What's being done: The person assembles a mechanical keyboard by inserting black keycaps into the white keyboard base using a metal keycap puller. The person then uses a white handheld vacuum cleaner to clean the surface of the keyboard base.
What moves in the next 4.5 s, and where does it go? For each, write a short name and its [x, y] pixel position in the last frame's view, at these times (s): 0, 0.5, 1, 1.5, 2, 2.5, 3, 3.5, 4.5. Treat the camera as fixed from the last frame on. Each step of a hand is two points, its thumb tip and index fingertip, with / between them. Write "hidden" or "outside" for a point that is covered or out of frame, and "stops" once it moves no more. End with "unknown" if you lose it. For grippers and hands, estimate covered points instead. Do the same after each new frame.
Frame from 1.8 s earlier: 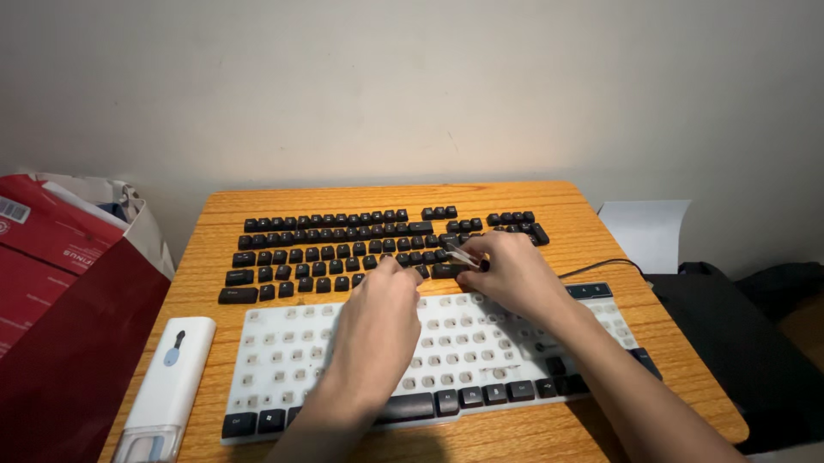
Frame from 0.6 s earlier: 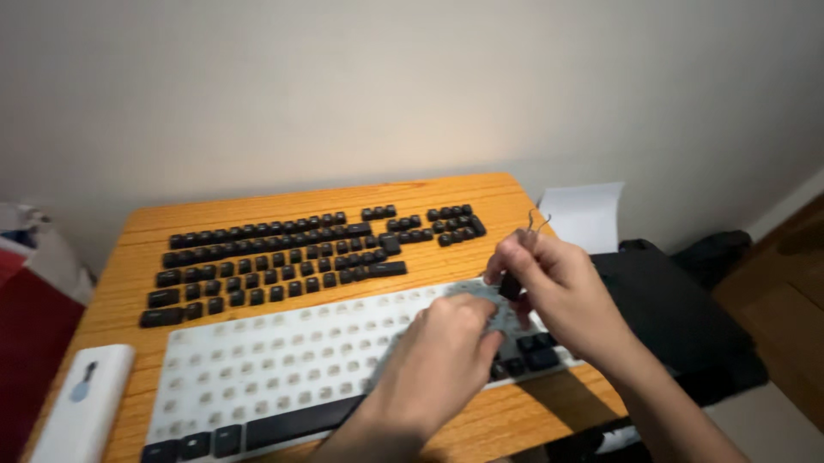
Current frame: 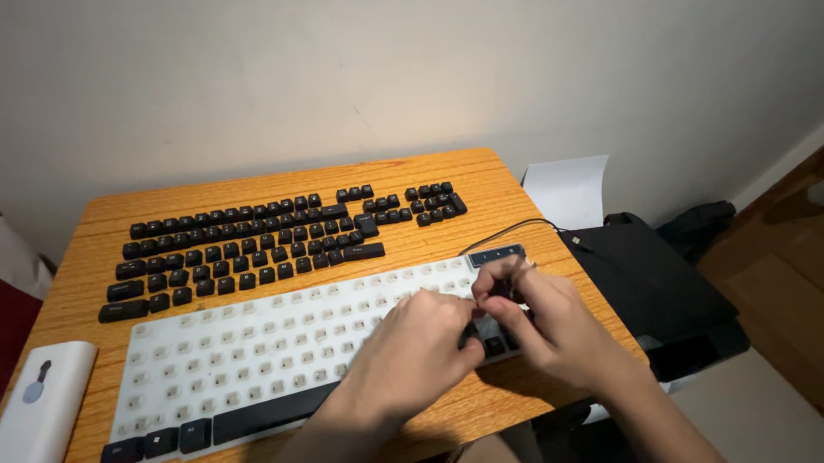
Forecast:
metal keycap puller with black handle: [506, 291] [500, 298] [514, 294] [526, 275] [509, 217] [454, 204] [445, 176] [419, 202] [417, 230]
small black keycap: hidden hidden hidden [470, 320] [445, 257] [405, 228] [385, 217] [365, 206] [394, 237]
left hand: [471, 344]/[460, 339] [470, 346]/[468, 330] [476, 348]/[465, 332] [473, 333]/[465, 321] [439, 251]/[451, 246] [390, 220]/[416, 217] [358, 214]/[376, 213] [361, 211]/[372, 191] [360, 257]/[368, 257]
right hand: [489, 301]/[489, 291] [485, 311]/[482, 304] [508, 305]/[490, 295] [535, 276]/[508, 275] [516, 209]/[495, 214] [470, 183]/[455, 191] [447, 143]/[434, 160] [375, 224]/[372, 194] [404, 247]/[417, 241]

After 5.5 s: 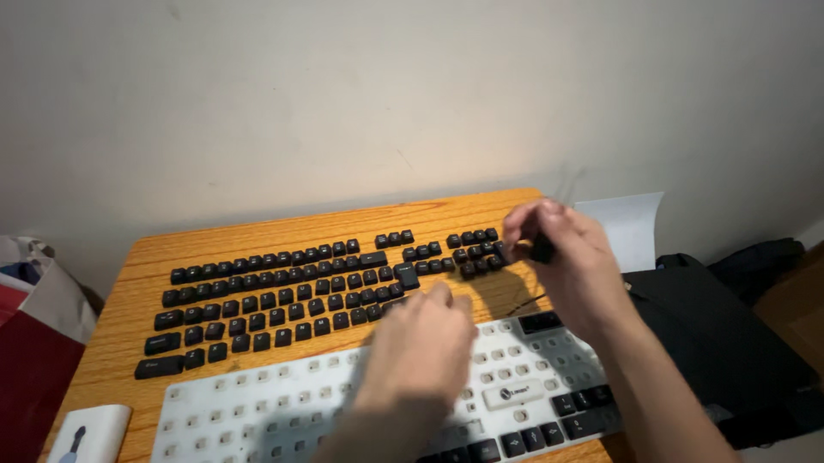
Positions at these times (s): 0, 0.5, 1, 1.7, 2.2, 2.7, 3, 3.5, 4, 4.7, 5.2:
metal keycap puller with black handle: [543, 244] [594, 321] [607, 364] [593, 377] [633, 349] [615, 305] [577, 271] [540, 259] [539, 243] [512, 259] [492, 280]
small black keycap: [563, 404] hidden hidden hidden [573, 400] [528, 335] [502, 306] [489, 289] [476, 278] [479, 269] [477, 290]
left hand: [447, 336]/[450, 324] [580, 383]/[567, 357] [565, 387]/[562, 388] [558, 393]/[552, 394] [579, 419]/[556, 398] [539, 344]/[536, 326] [503, 312]/[501, 296] [486, 298]/[490, 277] [464, 279]/[470, 262] [451, 280]/[452, 260] [446, 278]/[452, 263]
right hand: [549, 210]/[520, 233] [580, 306]/[576, 312] [593, 381]/[586, 350] [587, 395]/[571, 370] [645, 356]/[618, 346] [632, 305]/[607, 296] [589, 266]/[566, 263] [551, 248]/[530, 251] [513, 236]/[509, 246] [490, 276]/[494, 261] [476, 297]/[478, 276]

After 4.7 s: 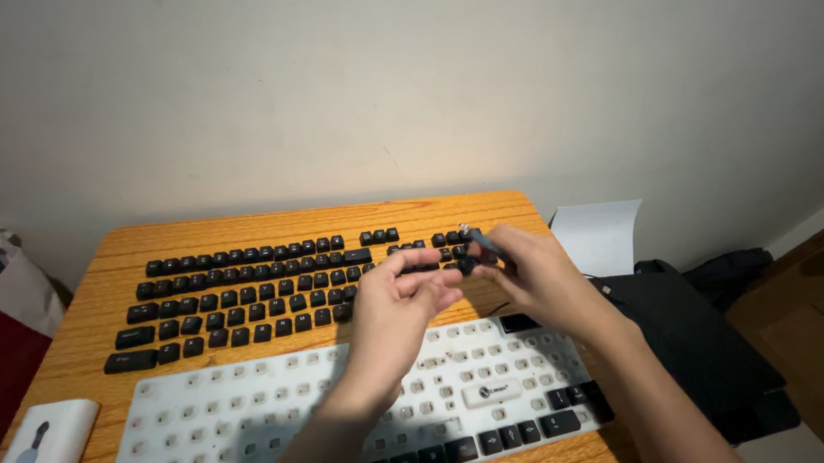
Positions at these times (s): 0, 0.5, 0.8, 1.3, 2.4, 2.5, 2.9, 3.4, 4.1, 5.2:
metal keycap puller with black handle: [500, 256] [478, 277] [475, 276] [545, 246] [604, 361] [603, 368] [605, 367] [623, 351] [592, 279] [542, 235]
small black keycap: [466, 265] [463, 286] [461, 285] hidden [458, 286] stops
small black keycap: [558, 399] [558, 399] [558, 399] [558, 399] hidden hidden [565, 399] [575, 399] [532, 326] [480, 292]
left hand: [438, 276]/[440, 255] [433, 273]/[440, 258] [432, 272]/[439, 260] [467, 296]/[471, 277] [565, 413]/[557, 391] [573, 416]/[567, 389] [564, 419]/[559, 388] [565, 414]/[550, 385] [536, 343]/[532, 311] [465, 298]/[474, 250]
right hand: [477, 272]/[481, 257] [462, 293]/[464, 272] [461, 295]/[462, 272] [554, 214]/[521, 242] [582, 382]/[578, 359] [582, 386]/[576, 365] [593, 382]/[577, 365] [620, 367]/[593, 347] [599, 275]/[563, 264] [545, 224]/[513, 215]

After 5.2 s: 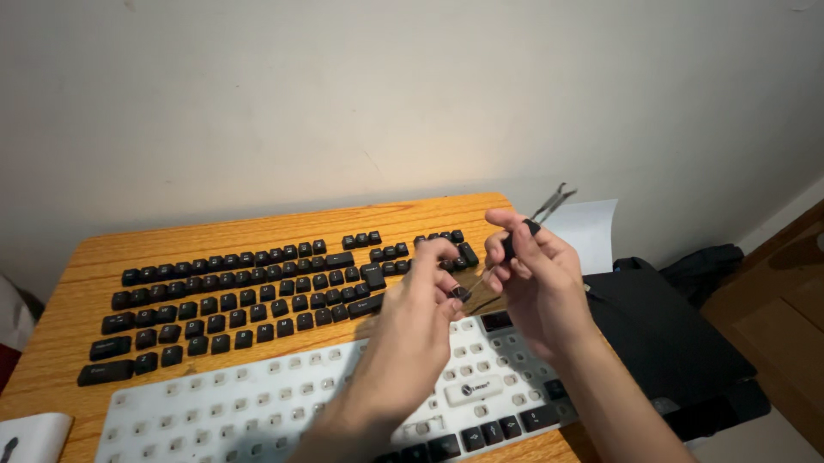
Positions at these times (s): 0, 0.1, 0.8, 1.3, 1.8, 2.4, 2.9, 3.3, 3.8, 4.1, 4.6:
metal keycap puller with black handle: [519, 238] [516, 237] [501, 267] [474, 270] [472, 277] [470, 282] [597, 298] [593, 335] [598, 355] [592, 364] [590, 364]
small black keycap: [460, 295] [457, 292] [449, 274] [460, 281] stops
left hand: [445, 300]/[453, 253] [448, 297]/[454, 266] [445, 284]/[446, 268] [430, 279]/[435, 261] [424, 281]/[434, 265] [424, 282]/[433, 267] [545, 361]/[532, 313] [565, 394]/[555, 370] [572, 408]/[566, 374] [562, 416]/[550, 382] [557, 415]/[539, 383]
right hand: [521, 227]/[492, 219] [518, 223]/[491, 219] [460, 288]/[452, 262] [473, 289]/[472, 273] [463, 290]/[461, 275] [458, 294]/[452, 273] [580, 261]/[546, 311] [574, 354]/[571, 338] [582, 379]/[576, 364] [580, 385]/[573, 362] [575, 377]/[565, 367]

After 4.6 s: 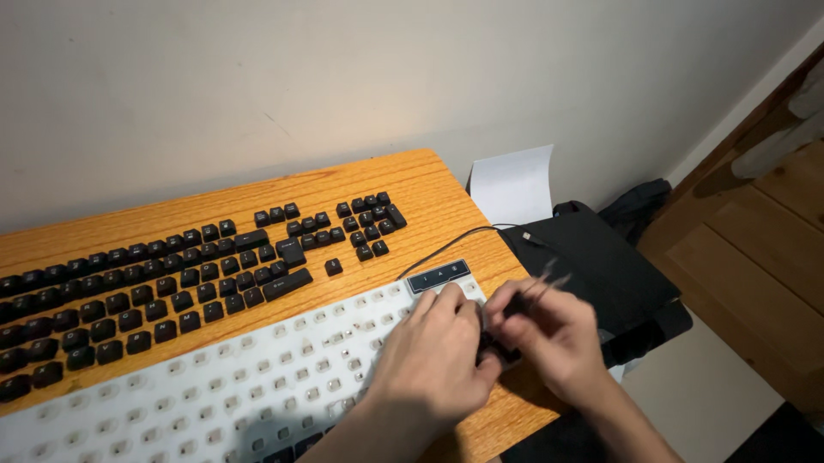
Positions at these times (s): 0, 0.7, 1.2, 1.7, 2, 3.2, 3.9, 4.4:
metal keycap puller with black handle: [518, 306] [519, 237] [451, 205] [436, 211] [430, 215] [414, 233] [526, 270] [544, 277]
small black keycap: hidden [444, 266] [402, 240] [385, 218] [385, 220] [396, 239] stops
left hand: [487, 359]/[471, 331] [455, 277]/[451, 254] [386, 224]/[411, 223] [382, 221]/[379, 203] [389, 227]/[377, 196] [368, 235]/[375, 218] [497, 331]/[485, 333] [502, 354]/[493, 333]
right hand: [503, 320]/[495, 313] [523, 232]/[511, 226] [466, 186]/[448, 189] [400, 231]/[394, 210] [393, 235]/[380, 207] [408, 246]/[405, 230] [500, 254]/[499, 268] [526, 260]/[526, 272]

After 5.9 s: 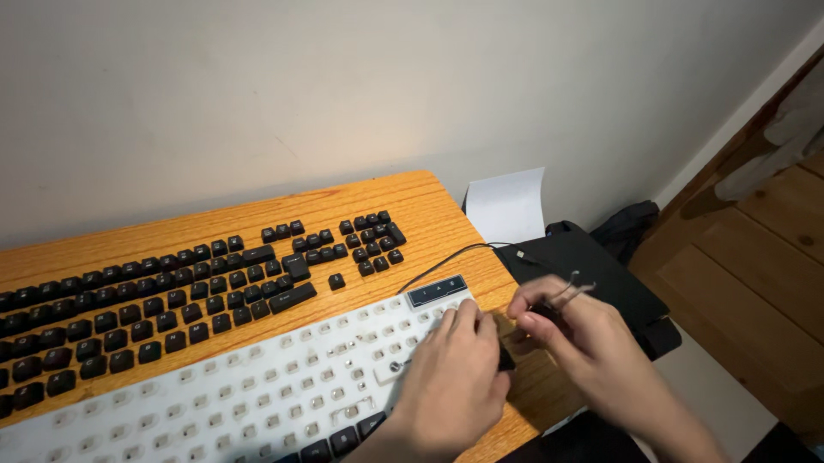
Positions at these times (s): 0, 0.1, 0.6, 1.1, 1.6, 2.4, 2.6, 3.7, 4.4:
metal keycap puller with black handle: [545, 313] [551, 308] [528, 297] [510, 282] [519, 317] [514, 286] [514, 277] [212, 141] [438, 221]
tall black keycap: [505, 358] [505, 358] [505, 358] [505, 358] [505, 358] [495, 339] [490, 330] [130, 252] [402, 238]
left hand: [499, 379]/[484, 336] [507, 379]/[488, 340] [508, 380]/[485, 331] [508, 381]/[486, 332] [508, 383]/[485, 334] [500, 349]/[488, 333] [492, 330]/[491, 320] [145, 262]/[140, 227] [402, 230]/[394, 209]
right hand: [528, 318]/[518, 317] [532, 316]/[522, 317] [521, 308]/[513, 300] [501, 297]/[495, 301] [510, 339]/[504, 330] [503, 301]/[498, 303] [501, 291]/[492, 292] [189, 152]/[175, 152] [412, 254]/[407, 223]

